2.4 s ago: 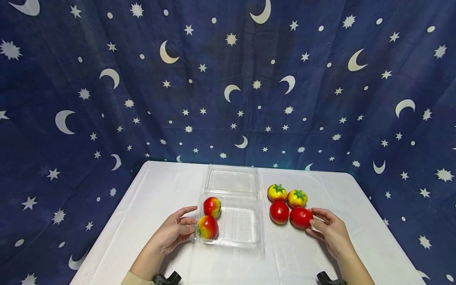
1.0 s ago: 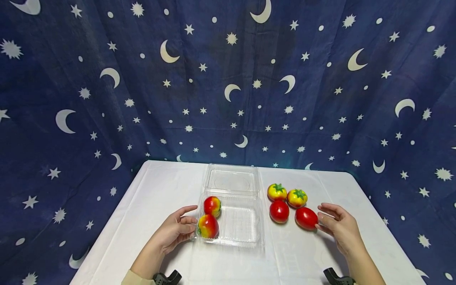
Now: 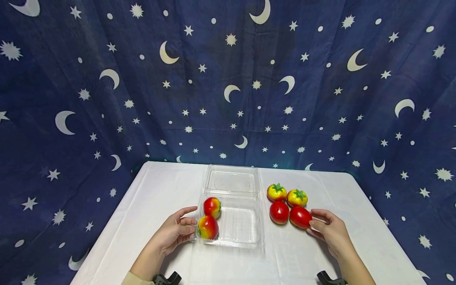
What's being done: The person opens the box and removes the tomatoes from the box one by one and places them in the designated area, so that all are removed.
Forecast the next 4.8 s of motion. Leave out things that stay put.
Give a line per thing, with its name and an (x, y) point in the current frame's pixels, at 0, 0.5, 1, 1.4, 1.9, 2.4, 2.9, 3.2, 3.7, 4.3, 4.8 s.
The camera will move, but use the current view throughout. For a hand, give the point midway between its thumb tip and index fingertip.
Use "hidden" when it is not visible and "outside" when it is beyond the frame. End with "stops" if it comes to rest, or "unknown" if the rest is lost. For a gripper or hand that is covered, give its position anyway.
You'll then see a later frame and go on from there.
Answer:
right hand: (313, 218) (314, 217) (316, 212) (311, 210) (298, 204) (286, 202) (270, 202) (261, 202) (250, 203) (236, 203) (227, 202)

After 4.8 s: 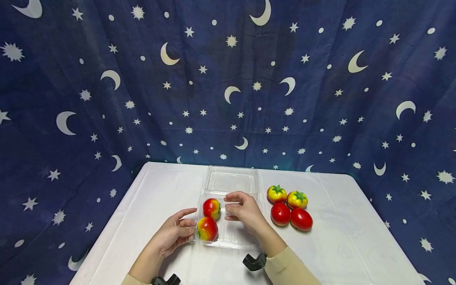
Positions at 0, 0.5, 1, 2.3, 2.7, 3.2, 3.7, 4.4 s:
right hand: (227, 203) (221, 203) (216, 205) (213, 206) (215, 206) (216, 206) stops

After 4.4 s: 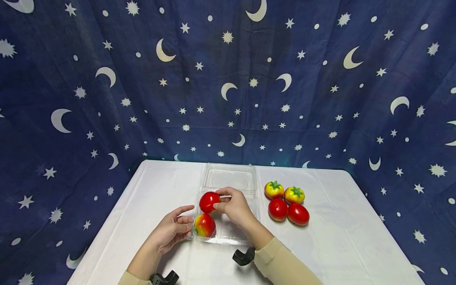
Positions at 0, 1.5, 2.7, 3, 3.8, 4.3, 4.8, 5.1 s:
red toy tomato: (210, 202) (236, 194) (272, 189) (283, 188) (300, 190) (310, 191) (316, 195) (317, 196)
right hand: (215, 200) (243, 192) (280, 188) (292, 186) (309, 188) (319, 192) (325, 196) (326, 198)

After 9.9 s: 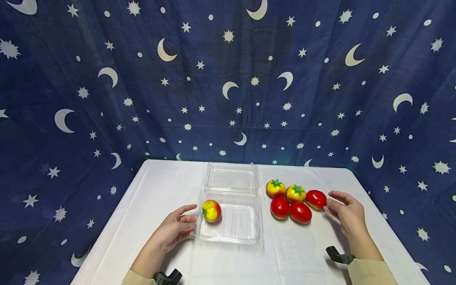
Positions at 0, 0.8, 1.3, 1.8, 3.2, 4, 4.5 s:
right hand: (330, 198) (310, 190) (288, 192) (268, 194) (225, 207) (218, 209) (217, 210)

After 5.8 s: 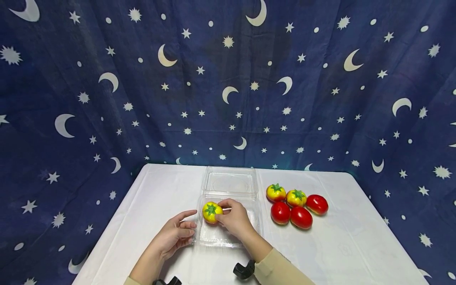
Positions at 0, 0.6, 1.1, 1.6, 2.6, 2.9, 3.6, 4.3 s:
yellow-red toy tomato with green stem: (212, 213) (214, 208) (221, 204) (230, 199) (260, 198) (271, 199) (293, 204) (311, 209)
right hand: (217, 213) (219, 209) (227, 205) (238, 200) (269, 200) (279, 201) (303, 207) (320, 212)

